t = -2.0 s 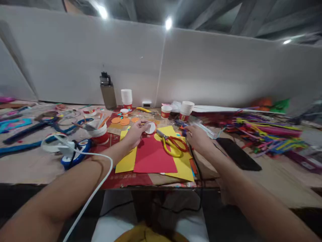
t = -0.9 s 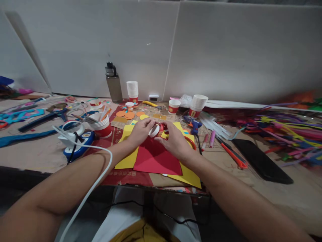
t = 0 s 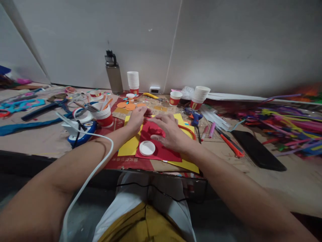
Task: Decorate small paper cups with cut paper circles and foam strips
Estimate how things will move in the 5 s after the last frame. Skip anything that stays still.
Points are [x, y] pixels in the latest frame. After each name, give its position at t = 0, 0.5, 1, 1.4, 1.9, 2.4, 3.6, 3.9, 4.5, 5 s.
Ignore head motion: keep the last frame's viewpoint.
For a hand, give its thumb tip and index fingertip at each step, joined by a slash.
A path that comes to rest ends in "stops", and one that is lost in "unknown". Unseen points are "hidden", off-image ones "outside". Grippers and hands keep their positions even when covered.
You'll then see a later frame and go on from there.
white paper cup base: [147, 148] [153, 128] [165, 114] [160, 109] [158, 105] [155, 103] [152, 98] stops
yellow and red handled scissors: [174, 128] [174, 128] [174, 128] [174, 128] [171, 125] [186, 107] [174, 118] stops
left hand: [147, 106]/[150, 111] [147, 98]/[150, 106] [161, 109]/[166, 110] [165, 117]/[162, 103] [162, 115]/[161, 98] [158, 107]/[160, 98] [151, 100]/[155, 94] [150, 100]/[155, 95] [151, 100]/[156, 97] [152, 101]/[156, 98]
right hand: [151, 136]/[147, 121] [150, 137]/[148, 120] [162, 122]/[168, 103] [168, 118]/[168, 104] [176, 132]/[174, 127] [182, 118]/[181, 108] [170, 126]/[168, 126] [169, 124]/[169, 126] [168, 127]/[170, 128] [167, 126]/[170, 130]

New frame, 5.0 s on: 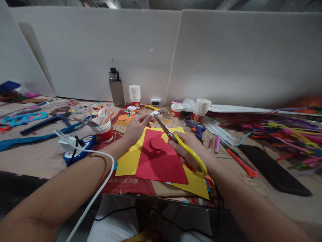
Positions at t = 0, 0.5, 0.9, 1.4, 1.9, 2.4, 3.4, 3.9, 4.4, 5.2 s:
white paper cup base: [154, 114] [154, 115] [154, 115] [150, 114] [150, 114] [151, 115] [151, 115] [151, 116] [151, 116] [145, 120]
left hand: [153, 116]/[157, 112] [154, 116]/[157, 113] [154, 116]/[158, 113] [150, 115]/[154, 112] [150, 113]/[154, 111] [151, 115]/[156, 112] [151, 116]/[156, 112] [151, 116]/[156, 112] [154, 118]/[156, 114] [150, 116]/[150, 116]
right hand: [169, 142]/[173, 147] [169, 143]/[172, 147] [170, 143]/[173, 148] [170, 148]/[164, 145] [169, 143]/[166, 144] [171, 142]/[168, 143] [171, 141]/[168, 145] [171, 142]/[169, 145] [171, 143]/[169, 146] [174, 141]/[168, 136]

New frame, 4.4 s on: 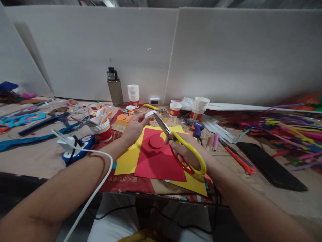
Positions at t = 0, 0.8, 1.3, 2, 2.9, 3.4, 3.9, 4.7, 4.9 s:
white paper cup base: [149, 115] [143, 119] [144, 119] [143, 121] stops
left hand: [152, 117]/[155, 112] [148, 115]/[148, 115] [147, 116]/[147, 116] [147, 117]/[146, 118] [148, 119]/[148, 120] [149, 119]/[150, 120] [151, 117]/[151, 121] [149, 117]/[149, 120] [148, 117]/[148, 120]
right hand: [169, 141]/[167, 145] [172, 140]/[167, 135] [173, 138]/[167, 130] [172, 140]/[167, 132] [172, 140]/[167, 135] [173, 139]/[167, 135] [173, 139]/[168, 131] [175, 139]/[169, 134] [175, 139]/[168, 134]

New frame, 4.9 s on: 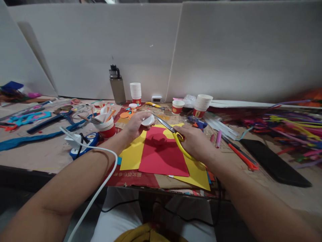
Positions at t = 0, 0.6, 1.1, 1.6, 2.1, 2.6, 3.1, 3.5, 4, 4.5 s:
white paper cup base: [148, 120] [155, 119] [158, 120] [155, 118] [153, 120] [159, 120] [153, 115] [151, 114] [149, 110] [149, 116]
yellow and red handled scissors: [175, 133] [180, 128] [180, 128] [179, 129] [180, 129] [181, 127] [180, 128] [179, 129] [176, 134] [179, 131]
left hand: [152, 115]/[152, 118] [158, 119]/[153, 116] [161, 121]/[161, 120] [158, 118]/[160, 116] [155, 119]/[156, 118] [162, 120]/[160, 117] [156, 116]/[157, 112] [154, 115]/[155, 112] [150, 112]/[154, 108] [151, 113]/[152, 112]
right hand: [178, 136]/[172, 131] [174, 133]/[173, 131] [173, 132]/[172, 127] [181, 132]/[176, 123] [180, 132]/[176, 123] [175, 130]/[175, 124] [183, 131]/[178, 121] [182, 132]/[177, 123] [172, 140]/[170, 141] [179, 134]/[174, 129]

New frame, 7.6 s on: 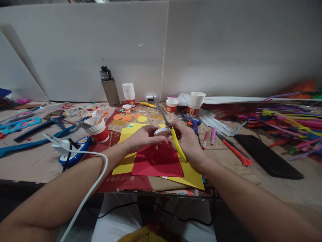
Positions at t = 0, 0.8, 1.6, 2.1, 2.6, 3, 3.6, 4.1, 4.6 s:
white paper cup base: [162, 132] [150, 118] [145, 114] [145, 113] [145, 114] [145, 114] [145, 114] [145, 114] [143, 113]
yellow and red handled scissors: [172, 130] [176, 128] [170, 134] [170, 134] [170, 135] [170, 135] [169, 136] stops
left hand: [166, 138]/[164, 136] [152, 125]/[153, 113] [144, 120]/[149, 106] [145, 119]/[149, 106] [146, 120]/[150, 107] [145, 116]/[151, 107] [146, 117]/[150, 108] [147, 117]/[151, 108] [144, 115]/[148, 106]
right hand: [169, 138]/[165, 128] [168, 137]/[164, 122] [164, 141]/[165, 143] [165, 141]/[166, 144] [164, 141]/[166, 144] stops

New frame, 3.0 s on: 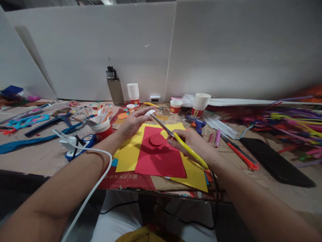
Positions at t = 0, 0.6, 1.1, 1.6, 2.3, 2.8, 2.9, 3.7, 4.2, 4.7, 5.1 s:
white paper cup base: [150, 114] [150, 114] [150, 114] [148, 112] [150, 114] [150, 114] [150, 114] [149, 115] [148, 115] [145, 115] [145, 118]
yellow and red handled scissors: [174, 135] [173, 136] [173, 137] [172, 136] [174, 134] [174, 135] [174, 135] [174, 135] [173, 136] [180, 129] [174, 133]
left hand: [150, 116]/[155, 107] [151, 117]/[155, 108] [151, 116]/[155, 108] [148, 115]/[153, 106] [149, 117]/[156, 108] [150, 117]/[156, 108] [150, 117]/[156, 108] [150, 117]/[156, 109] [152, 116]/[156, 110] [148, 112]/[148, 114] [148, 114]/[148, 117]
right hand: [168, 142]/[170, 144] [167, 142]/[169, 145] [169, 142]/[171, 146] [167, 143]/[171, 146] [168, 139]/[173, 145] [168, 139]/[174, 145] [168, 139]/[174, 146] [168, 139]/[171, 146] [166, 140]/[174, 146] [171, 134]/[173, 134] [172, 137]/[170, 130]

